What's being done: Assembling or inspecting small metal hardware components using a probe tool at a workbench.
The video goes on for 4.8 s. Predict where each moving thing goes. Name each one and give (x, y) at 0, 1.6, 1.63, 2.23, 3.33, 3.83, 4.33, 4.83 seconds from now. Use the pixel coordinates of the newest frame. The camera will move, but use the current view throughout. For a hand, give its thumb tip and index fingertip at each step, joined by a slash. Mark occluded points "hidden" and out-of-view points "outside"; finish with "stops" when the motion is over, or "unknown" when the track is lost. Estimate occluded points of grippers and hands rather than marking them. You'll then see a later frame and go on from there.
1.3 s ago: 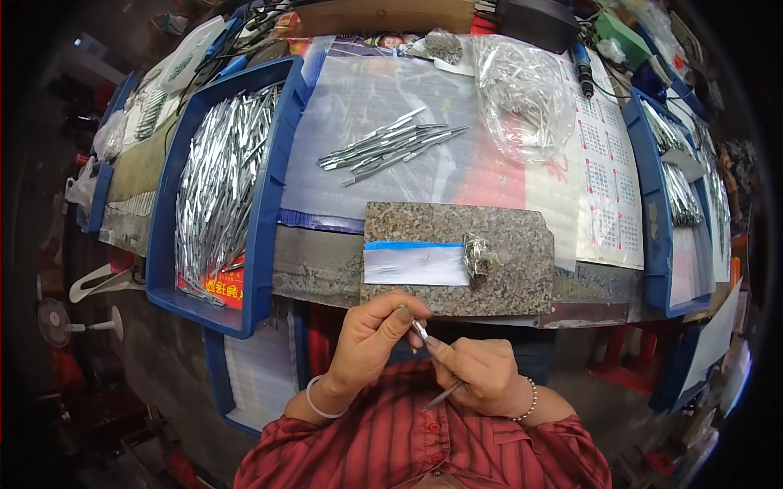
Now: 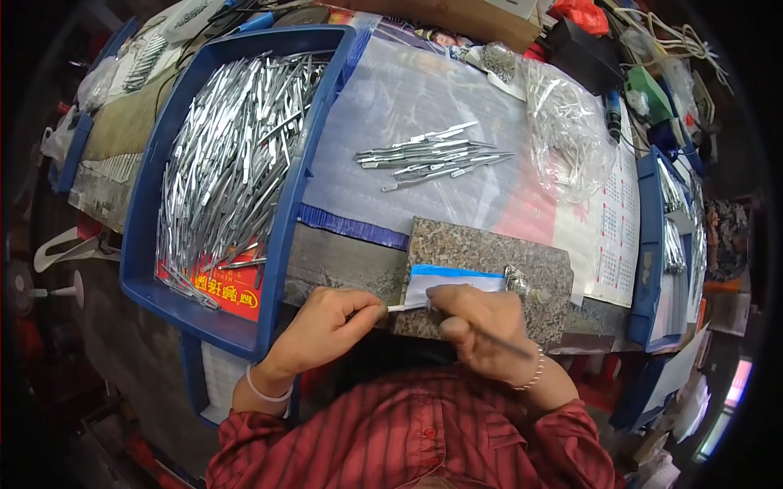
dark-handled screwdriver probe: (485, 334) (480, 351) (477, 345) (545, 374) (555, 358) (534, 337) (508, 353) (473, 366)
slim silver metal piece: (404, 307) (425, 296) (424, 292) (437, 306) (436, 316) (428, 339) (288, 350) (225, 310)
left hand: (380, 314)/(380, 315) (405, 314)/(414, 298) (405, 314)/(414, 298) (403, 309)/(411, 298) (390, 319)/(392, 308) (378, 340)/(378, 339) (267, 366)/(263, 364) (227, 313)/(222, 310)
right hand: (455, 333)/(465, 321) (440, 340)/(457, 321) (425, 328)/(443, 312) (509, 359)/(496, 332) (548, 350)/(521, 348) (510, 338)/(493, 337) (477, 358)/(469, 356) (444, 375)/(440, 369)

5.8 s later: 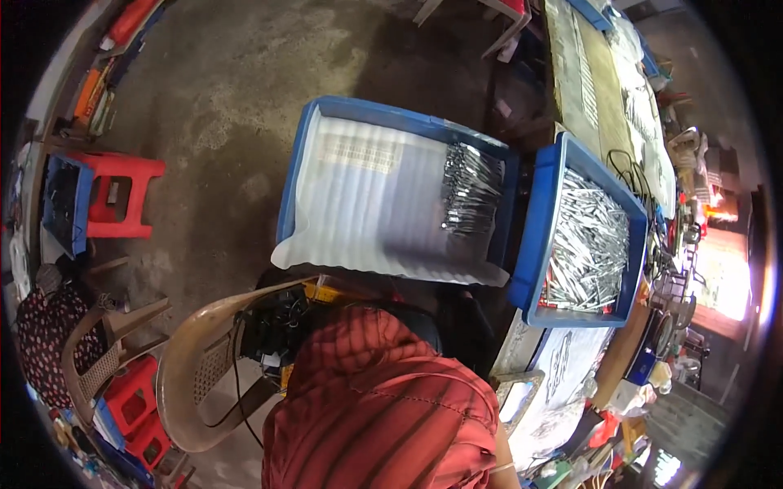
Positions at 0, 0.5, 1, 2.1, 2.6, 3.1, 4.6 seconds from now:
dark-handled screwdriver probe: hidden hidden (538, 462) (519, 422) (515, 434) (499, 419) (441, 428)
left hand: outside outside (386, 299)/(380, 298) (275, 356)/(281, 339) (290, 331)/(300, 316) (268, 340)/(272, 329) (564, 350)/(567, 347)
right hand: (565, 438)/(555, 437) (563, 447)/(550, 447) (527, 452)/(517, 453) (501, 423)/(493, 415) (499, 431)/(492, 426) (481, 422)/(477, 412) (432, 431)/(432, 421)

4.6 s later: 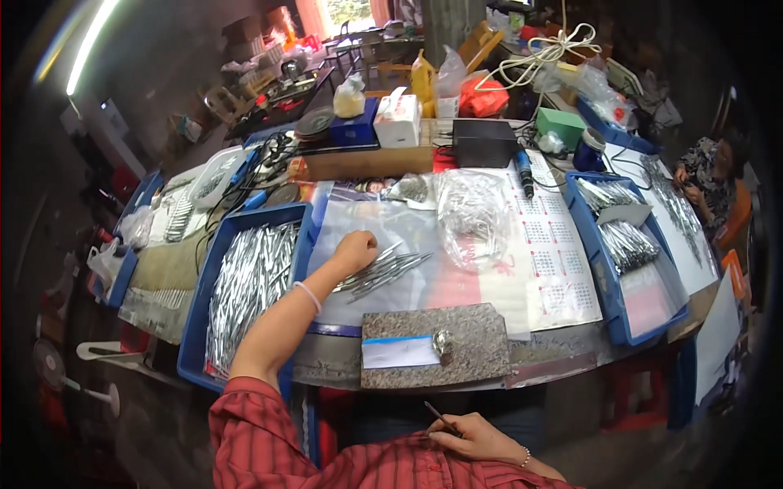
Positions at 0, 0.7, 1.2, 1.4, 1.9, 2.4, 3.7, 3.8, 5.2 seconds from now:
dark-handled screwdriver probe: (443, 419) (453, 408) (522, 354) (500, 372) (459, 229) (473, 219) (461, 423) (459, 422) (417, 441)
slim silver metal piece: (382, 254) (376, 243) (469, 380) (439, 385) (401, 402) (400, 402) (422, 385) (422, 385) (394, 409)
small white plastic strip: hidden hidden hidden hidden hidden hidden (424, 386) (425, 386) (392, 410)
left hand: (373, 249)/(373, 243) (371, 254)/(365, 252) (457, 391)/(459, 380) (425, 383)/(430, 372) (386, 392)/(390, 386) (386, 394)/(392, 386) (413, 378)/(425, 373) (413, 377)/(425, 373) (380, 412)/(385, 417)
right hand: (435, 438)/(432, 432) (450, 423)/(443, 421) (484, 373)/(486, 373) (466, 396)/(466, 390) (466, 249)/(468, 249) (481, 244)/(484, 243) (445, 408)/(434, 389) (444, 408)/(433, 389) (421, 424)/(415, 404)

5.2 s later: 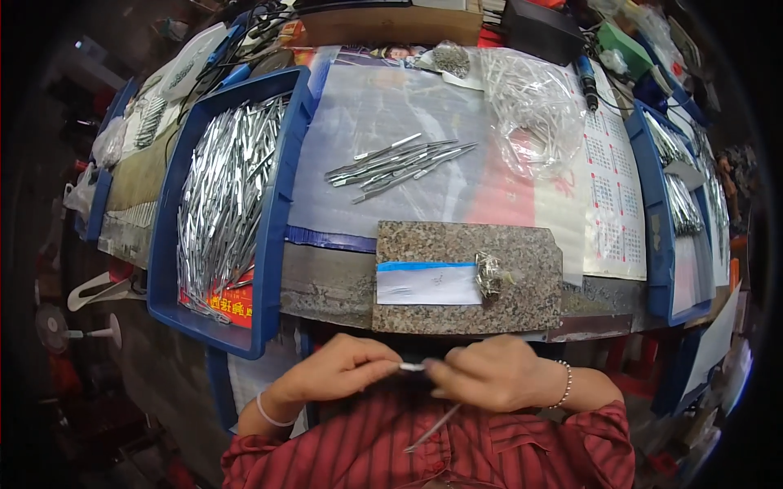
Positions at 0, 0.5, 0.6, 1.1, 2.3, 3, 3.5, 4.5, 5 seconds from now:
dark-handled screwdriver probe: (443, 419) (502, 342) (505, 370) (496, 310) (500, 361) (495, 302) (542, 311) (512, 334) (449, 358)
slim silver metal piece: (412, 367) (387, 306) (383, 307) (386, 308) (428, 303) (417, 300) (436, 296) (426, 361) (378, 384)
small white plastic strip: (410, 367) (378, 309) (373, 310) (374, 312) hidden hidden hidden hidden hidden
left hand: (392, 365)/(397, 367) (361, 312)/(364, 315) (362, 313)/(366, 316) (359, 321)/(359, 318) (404, 311)/(409, 298) (392, 309)/(390, 299) (388, 303)/(390, 298) (384, 368)/(382, 365) (354, 395)/(355, 388)
right hand: (449, 394)/(444, 366) (488, 354)/(472, 321) (452, 350)/(454, 324) (456, 312)/(446, 290) (454, 336)/(460, 308) (448, 300)/(447, 284) (511, 302)/(497, 291) (468, 357)/(466, 346) (424, 379)/(419, 366)

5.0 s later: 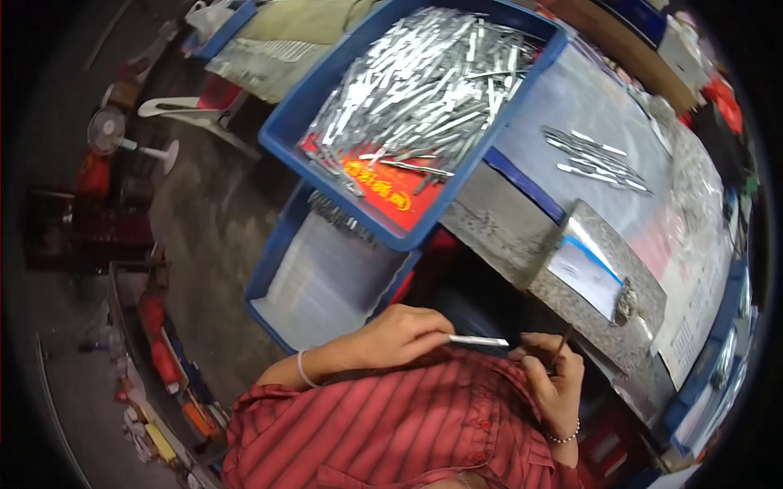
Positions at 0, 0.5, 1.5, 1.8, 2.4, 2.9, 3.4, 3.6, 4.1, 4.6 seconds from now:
dark-handled screwdriver probe: (559, 350) (529, 353) (510, 362) (494, 363) (522, 371) (648, 399) (647, 351) (696, 210) (685, 194) (620, 389)
slim silver metal piece: (599, 144) (599, 144) (599, 144) (599, 144) (596, 133) (600, 204) (582, 332) (575, 348) (554, 331) (585, 338)
left hand: (445, 339)/(447, 333) (349, 221)/(347, 222) (399, 272)/(397, 270) (546, 265)/(557, 257) (590, 129)/(584, 125) (626, 341)/(639, 335) (569, 330)/(578, 320) (557, 320)/(565, 314) (541, 292)/(549, 293) (584, 296)/(592, 301)
right hand: (526, 357)/(527, 343) (502, 355)/(503, 347) (505, 373)/(507, 361) (495, 379)/(499, 367) (516, 384)/(516, 372) (611, 389)/(636, 360) (639, 344)/(637, 336) (680, 234)/(678, 236) (686, 231)/(685, 228) (605, 371)/(621, 352)

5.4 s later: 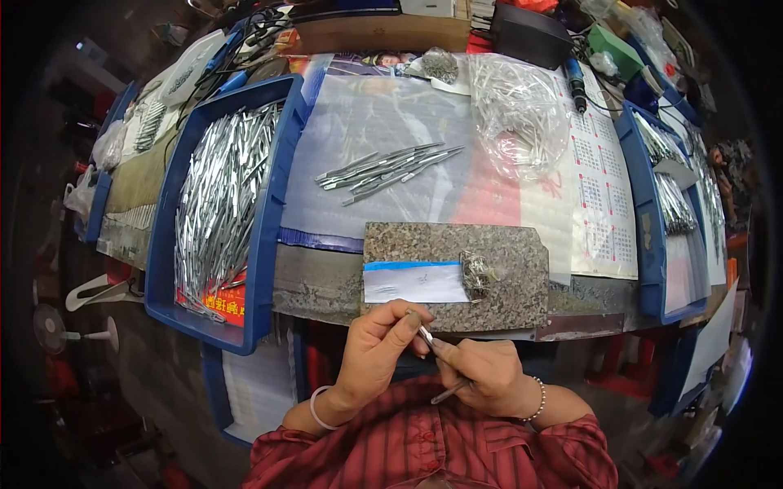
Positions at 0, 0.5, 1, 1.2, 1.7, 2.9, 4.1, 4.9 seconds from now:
dark-handled screwdriver probe: (453, 390) (419, 424) (469, 315) (473, 352) (472, 306) (435, 318) (521, 325) (523, 303)
slim silver metal piece: (425, 333) (403, 370) (376, 305) (381, 307) (373, 303) (391, 290) (423, 292) (424, 292)
small white plastic strip: (426, 334) (401, 370) (363, 308) (366, 310) (359, 308) hidden hidden hidden
left hand: (413, 318)/(427, 317) (390, 370)/(400, 371) (346, 315)/(353, 312) (347, 313)/(353, 312) (345, 317)/(348, 310) (377, 310)/(381, 293) (378, 300)/(380, 294) (382, 301)/(382, 296)
right hand: (443, 367)/(435, 343) (436, 384)/(421, 372) (455, 317)/(438, 291) (410, 343)/(417, 311) (433, 308)/(433, 289) (385, 314)/(399, 300) (494, 318)/(467, 317) (521, 295)/(489, 289)

